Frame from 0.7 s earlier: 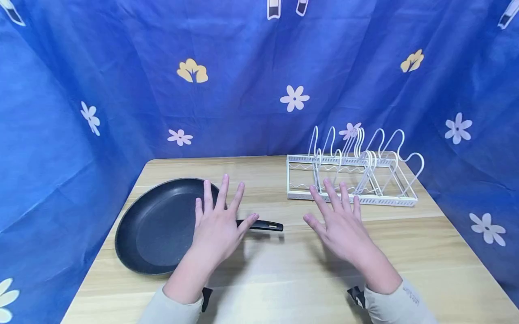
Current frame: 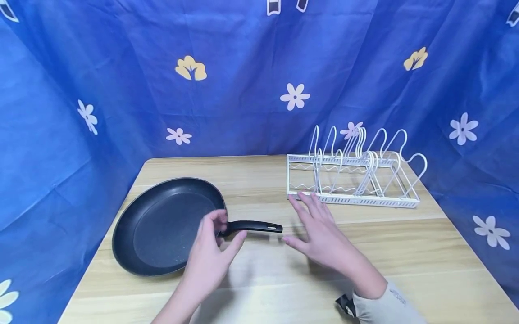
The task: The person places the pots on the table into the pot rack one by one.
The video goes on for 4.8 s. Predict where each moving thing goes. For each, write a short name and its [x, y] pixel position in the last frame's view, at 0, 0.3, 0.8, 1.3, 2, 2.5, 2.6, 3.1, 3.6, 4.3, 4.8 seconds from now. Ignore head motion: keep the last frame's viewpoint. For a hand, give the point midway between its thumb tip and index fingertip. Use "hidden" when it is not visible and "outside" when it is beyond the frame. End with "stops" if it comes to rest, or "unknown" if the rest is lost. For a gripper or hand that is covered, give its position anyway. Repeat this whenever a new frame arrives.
black frying pan: [170, 226] [170, 226] [170, 226] [168, 226] [178, 216] [177, 210] [182, 205] [214, 178] [234, 162] [262, 133] [275, 117]
left hand: [224, 221] [235, 243] [235, 227] [229, 223] [230, 232] [237, 236] [238, 237] [248, 243] [257, 234] [267, 223] [283, 215]
right hand: [273, 217] [257, 224] [250, 229] [247, 240] [241, 260] [246, 268] [247, 269] [248, 276] [252, 273] [254, 267] [269, 253]

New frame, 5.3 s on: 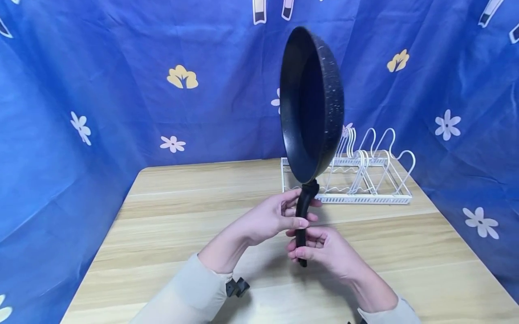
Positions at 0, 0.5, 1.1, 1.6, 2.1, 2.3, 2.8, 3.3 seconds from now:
black frying pan: [311, 105] [341, 100] [330, 119] [325, 136] [322, 141] stops
left hand: [300, 209] [319, 205] [315, 202] [311, 209] [311, 211] [311, 211] stops
right hand: [278, 245] [296, 234] [296, 232] [293, 236] [293, 237] [294, 236] [296, 240] [298, 240]

